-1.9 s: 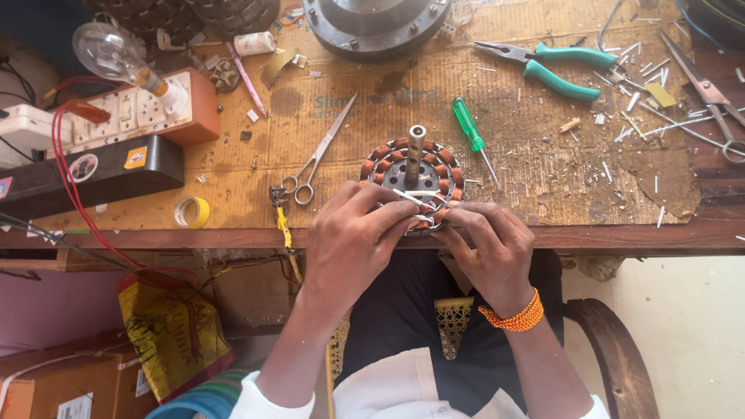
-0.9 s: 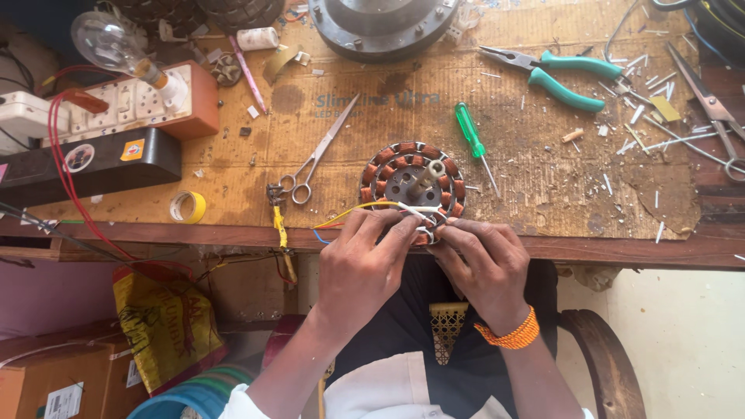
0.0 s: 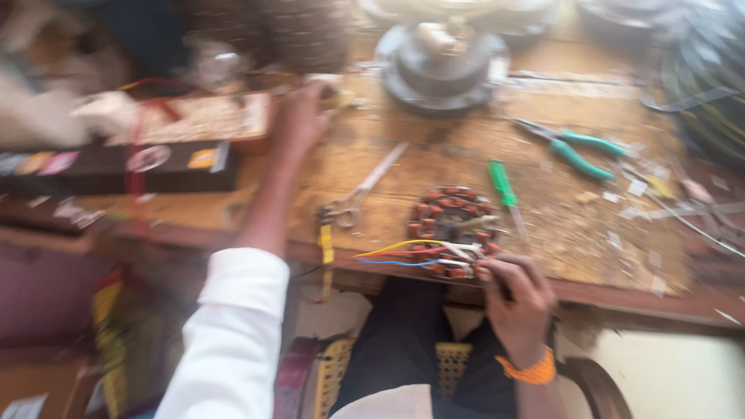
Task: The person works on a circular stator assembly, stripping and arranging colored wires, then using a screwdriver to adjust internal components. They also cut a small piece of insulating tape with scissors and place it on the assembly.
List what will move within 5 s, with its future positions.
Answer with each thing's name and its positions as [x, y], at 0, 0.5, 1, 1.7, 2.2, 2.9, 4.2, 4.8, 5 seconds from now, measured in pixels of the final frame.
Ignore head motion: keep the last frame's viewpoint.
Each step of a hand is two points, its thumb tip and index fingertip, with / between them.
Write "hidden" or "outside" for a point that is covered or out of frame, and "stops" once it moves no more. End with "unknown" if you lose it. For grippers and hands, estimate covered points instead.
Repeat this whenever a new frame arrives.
silver scissors: [363, 191] [363, 191] [363, 191] [440, 293] [491, 361] [518, 381] [513, 389] [534, 387] [536, 378]
tan strip of insulating tape: [340, 100] [336, 129] [336, 79] outside [518, 259] [555, 285] [534, 312] [556, 332] [558, 327]
yellow taped test lead clip: [326, 242] [326, 242] [326, 242] [321, 306] hidden hidden hidden hidden hidden
left hand: [333, 114]/[329, 88] [341, 140]/[333, 127] [386, 182]/[389, 165] [337, 6]/[341, 6] [512, 280]/[517, 290] [566, 317]/[574, 307] [534, 330]/[534, 332] [555, 347]/[550, 350] [555, 342]/[551, 349]
right hand: [484, 270]/[487, 262] [463, 307]/[467, 300] [568, 299]/[557, 297] [565, 310]/[543, 304] [524, 387]/[512, 349] outside/[493, 387] outside/[497, 416] outside/[505, 394] outside/[510, 405]

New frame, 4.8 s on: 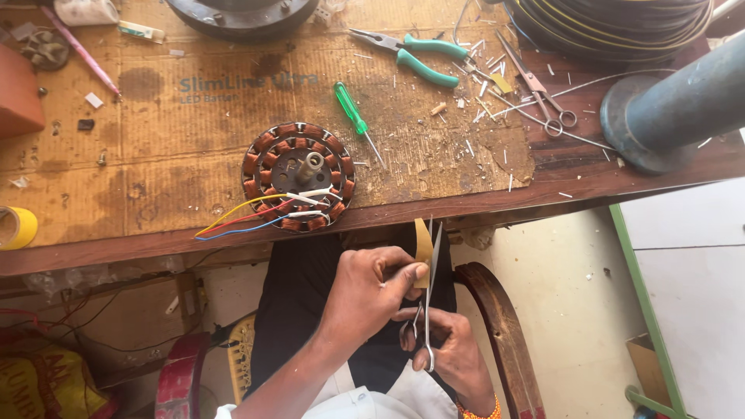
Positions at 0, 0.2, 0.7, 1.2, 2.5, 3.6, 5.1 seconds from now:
silver scissors: [426, 300] [428, 290] [431, 263] [420, 255] [414, 253] [486, 134] [480, 136]
tan strip of insulating tape: [423, 250] [424, 245] [432, 182] [421, 182] [414, 205] [406, 226] [391, 260]
left hand: [421, 267]/[419, 270] [420, 262]/[420, 269] [424, 206]/[426, 208] [412, 206]/[413, 205] [405, 219]/[408, 225] [386, 255]/[389, 245] [377, 283]/[370, 257]
right hand: [407, 367]/[396, 319] [403, 355]/[403, 327] [415, 343]/[395, 259] [393, 323]/[388, 283] [399, 326]/[376, 283] [495, 181]/[515, 159] [377, 272]/[409, 243]

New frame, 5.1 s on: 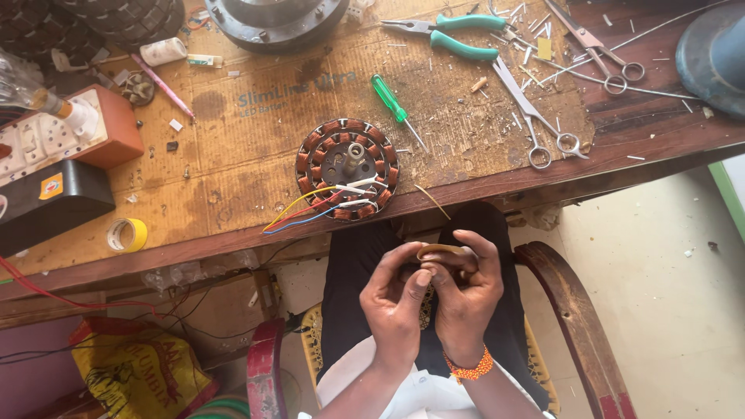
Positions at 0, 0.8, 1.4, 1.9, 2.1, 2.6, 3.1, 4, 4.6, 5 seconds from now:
circular stator with copper coils and colored wires: [347, 169] [347, 169] [347, 169] [347, 169] [347, 169] [347, 165] [332, 175] [324, 187] [324, 178] [330, 176]
tan strip of insulating tape: [440, 249] [431, 261] [404, 277] [411, 242] [379, 179] [379, 168] [379, 156] [380, 270] [345, 163] hidden
left hand: [427, 273]/[419, 247] [414, 267]/[410, 264] [393, 280]/[393, 276] [357, 267]/[354, 250] [323, 233]/[290, 198] [307, 223]/[285, 175] [322, 222]/[314, 170] [369, 283]/[359, 270] [307, 227]/[283, 169] [316, 224]/[307, 172]
right hand: [428, 262]/[457, 232] [425, 266]/[425, 252] [410, 276]/[407, 269] [419, 237]/[419, 231] [396, 177]/[389, 169] [353, 176]/[366, 152] [385, 159]/[405, 87] [392, 277]/[390, 261] [358, 166]/[356, 149] [353, 189]/[339, 122]

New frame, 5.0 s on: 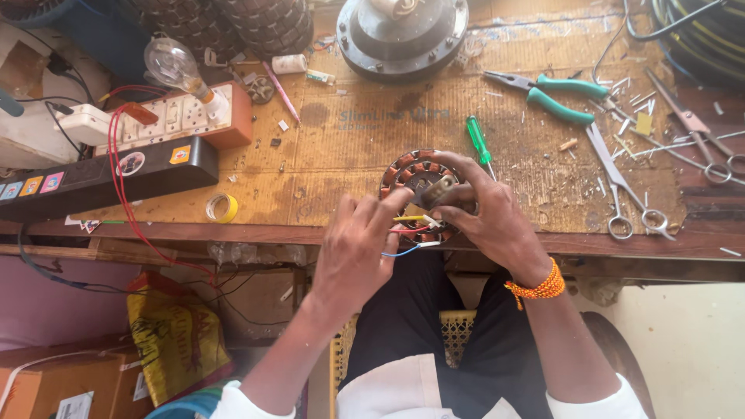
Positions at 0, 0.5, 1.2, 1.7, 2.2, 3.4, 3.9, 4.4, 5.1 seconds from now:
left hand: [397, 235]/[406, 187] [420, 232]/[430, 202] [427, 234]/[427, 213] [429, 232]/[424, 216] [429, 230]/[425, 211] [429, 230]/[422, 214] [440, 230]/[432, 216] [436, 232]/[436, 215] [436, 231]/[424, 217]
right hand: [437, 212]/[441, 150] [439, 211]/[436, 143] [466, 209]/[488, 150] [453, 224]/[454, 207] [440, 218]/[439, 208] [458, 202]/[451, 184] [451, 212]/[447, 197] [448, 215]/[441, 202] [463, 203]/[470, 169]

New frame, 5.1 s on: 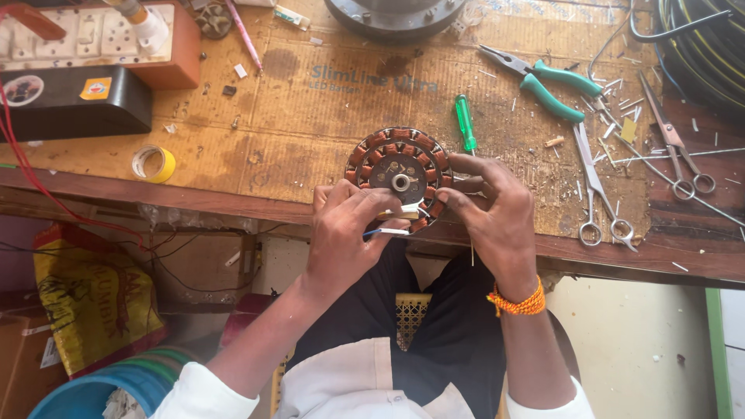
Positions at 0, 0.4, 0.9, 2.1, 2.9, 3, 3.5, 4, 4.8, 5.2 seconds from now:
green-handled screwdriver: [467, 128] [467, 128] [467, 128] [467, 128] [467, 128] [467, 128] [467, 128] [467, 128] [467, 128] [451, 143]
left hand: [407, 222]/[396, 206] [403, 225]/[400, 218] [401, 218]/[400, 213] [394, 216]/[403, 195] [397, 216]/[396, 204] [398, 215]/[395, 206] [402, 220]/[396, 210] [395, 218]/[400, 210] [397, 219]/[402, 209] [405, 222]/[411, 205]
right hand: [440, 194]/[452, 157] [437, 195]/[437, 173] [424, 201]/[421, 190] [413, 216]/[412, 204] [425, 212]/[415, 204] [423, 210]/[414, 203] [435, 205]/[425, 188] [428, 209]/[421, 192] [495, 156]/[502, 146] [472, 176]/[478, 128]

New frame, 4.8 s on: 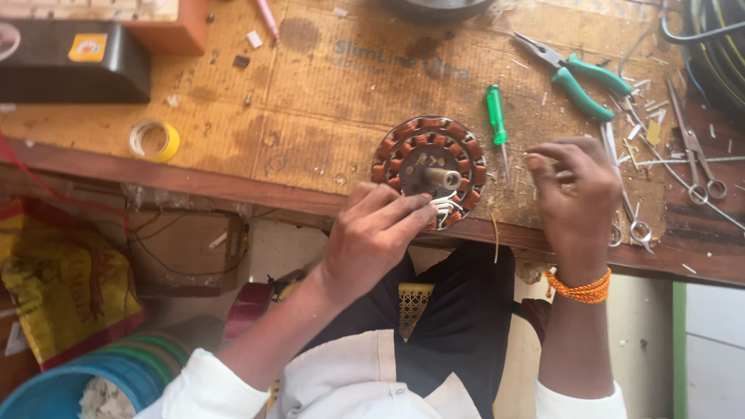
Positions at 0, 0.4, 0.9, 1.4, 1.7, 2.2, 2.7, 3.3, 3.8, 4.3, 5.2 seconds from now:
circular stator with copper coils and colored wires: [428, 171] [432, 172] [433, 174] [444, 179] [442, 177] [437, 175] [437, 175] [442, 176] [449, 179] stops
green-handled screwdriver: [498, 127] [486, 138] [576, 138] [552, 243] [539, 242] [515, 274] [522, 272] [507, 294] [527, 283] [530, 284] [537, 279]
left hand: [423, 218]/[431, 208] [433, 222]/[441, 204] [436, 217]/[444, 202] [439, 218]/[478, 184] [448, 220]/[477, 176] [435, 220]/[459, 188] [439, 225]/[480, 202] [444, 224]/[468, 210] [455, 227]/[475, 217] [444, 229]/[473, 216] [443, 226]/[467, 219]
right hand: [527, 156]/[535, 146] [498, 174]/[510, 124] [532, 163]/[537, 139] [488, 225]/[513, 223] [483, 228]/[506, 228] [468, 248]/[496, 252] [472, 245]/[498, 254] [457, 250]/[486, 263] [473, 248]/[499, 258] [477, 252]/[504, 259] [481, 252]/[506, 259]

